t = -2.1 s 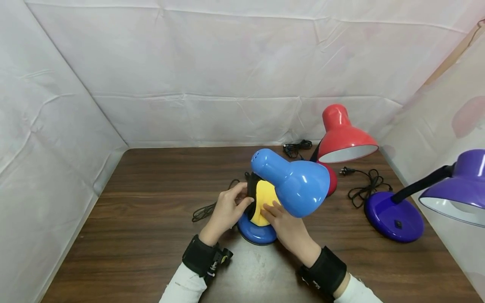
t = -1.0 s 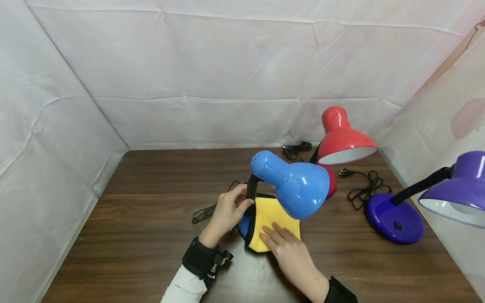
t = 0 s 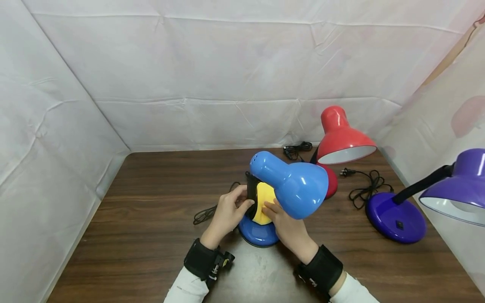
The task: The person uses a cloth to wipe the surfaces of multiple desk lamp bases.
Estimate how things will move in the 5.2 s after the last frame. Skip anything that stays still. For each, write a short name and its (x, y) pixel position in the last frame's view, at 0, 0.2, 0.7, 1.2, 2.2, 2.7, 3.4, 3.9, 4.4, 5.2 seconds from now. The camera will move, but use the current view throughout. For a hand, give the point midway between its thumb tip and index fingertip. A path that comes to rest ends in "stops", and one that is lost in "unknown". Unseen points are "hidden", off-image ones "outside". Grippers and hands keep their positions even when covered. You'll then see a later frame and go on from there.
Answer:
yellow cloth with black trim: (264, 199) (264, 199) (265, 203) (270, 215) (271, 222) (268, 210) (264, 197) (264, 199) (269, 210) (273, 217)
right hand: (266, 213) (266, 214) (266, 223) (267, 237) (266, 245) (267, 230) (265, 212) (266, 217) (268, 230) (273, 237)

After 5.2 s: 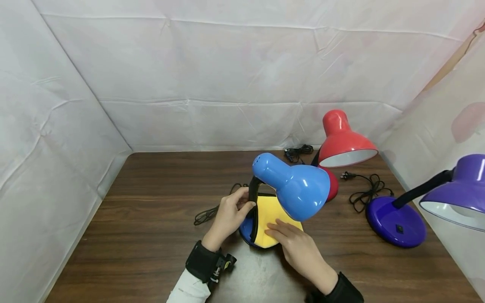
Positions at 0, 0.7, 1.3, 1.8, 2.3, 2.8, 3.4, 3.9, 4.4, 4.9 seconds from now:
blue desk lamp: (288, 187) (287, 187) (287, 187) (287, 187) (287, 187) (261, 186) (238, 184) (219, 179) (207, 173) (197, 168)
yellow cloth with black trim: (274, 218) (288, 223) (297, 228) (299, 228) stops
left hand: (254, 199) (254, 198) (254, 197) (254, 202) (252, 202) (234, 197) (218, 191) (204, 185) (198, 180) (194, 170)
right hand: (273, 238) (297, 227) (311, 231) (313, 231) (316, 232) stops

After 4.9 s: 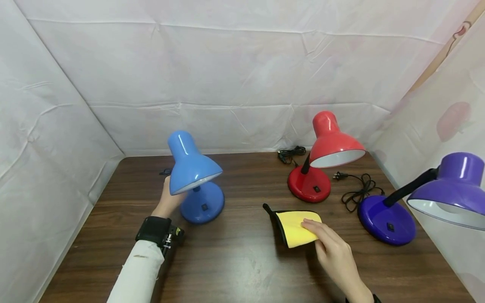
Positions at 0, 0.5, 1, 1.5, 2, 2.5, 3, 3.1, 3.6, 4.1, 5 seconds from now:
blue desk lamp: (190, 172) (181, 167) (177, 162) (176, 158) stops
yellow cloth with black trim: (296, 227) (295, 226) (295, 225) (294, 224) (294, 225) (294, 224) (292, 223) (290, 223) (282, 227) (274, 230) (264, 230)
left hand: (187, 174) (182, 177) (185, 167) (185, 164) (185, 163) (187, 162) (203, 183) (213, 189) (255, 223) (268, 232) (247, 228)
right hand: (311, 233) (311, 232) (309, 230) (309, 231) (309, 231) (309, 230) (308, 226) (307, 225) (296, 223) (285, 225) (279, 226)

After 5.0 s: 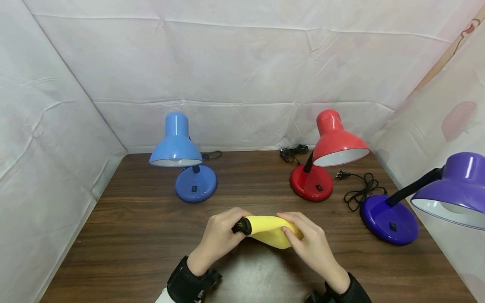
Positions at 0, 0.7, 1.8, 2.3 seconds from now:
yellow cloth with black trim: (266, 228) (249, 228) (233, 226) (230, 226)
left hand: (249, 225) (227, 226) (207, 226) (205, 226)
right hand: (281, 224) (313, 183) (319, 150) (317, 151)

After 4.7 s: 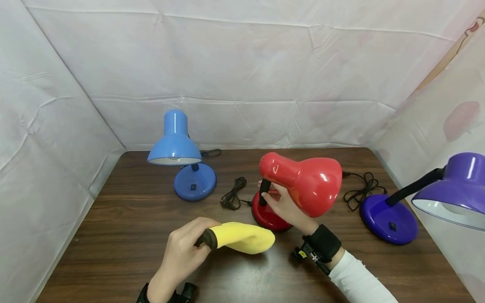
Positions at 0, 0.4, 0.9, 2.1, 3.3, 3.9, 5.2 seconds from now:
red desk lamp: (298, 184) (289, 186) (278, 187) stops
yellow cloth with black trim: (241, 237) (244, 238) (237, 235) (234, 232) (241, 228) (245, 228) (268, 228)
left hand: (215, 232) (218, 234) (210, 231) (205, 230) (228, 222) (236, 220) (234, 198)
right hand: (259, 190) (250, 193) (241, 198) (236, 198) (239, 223) (245, 219) (285, 205)

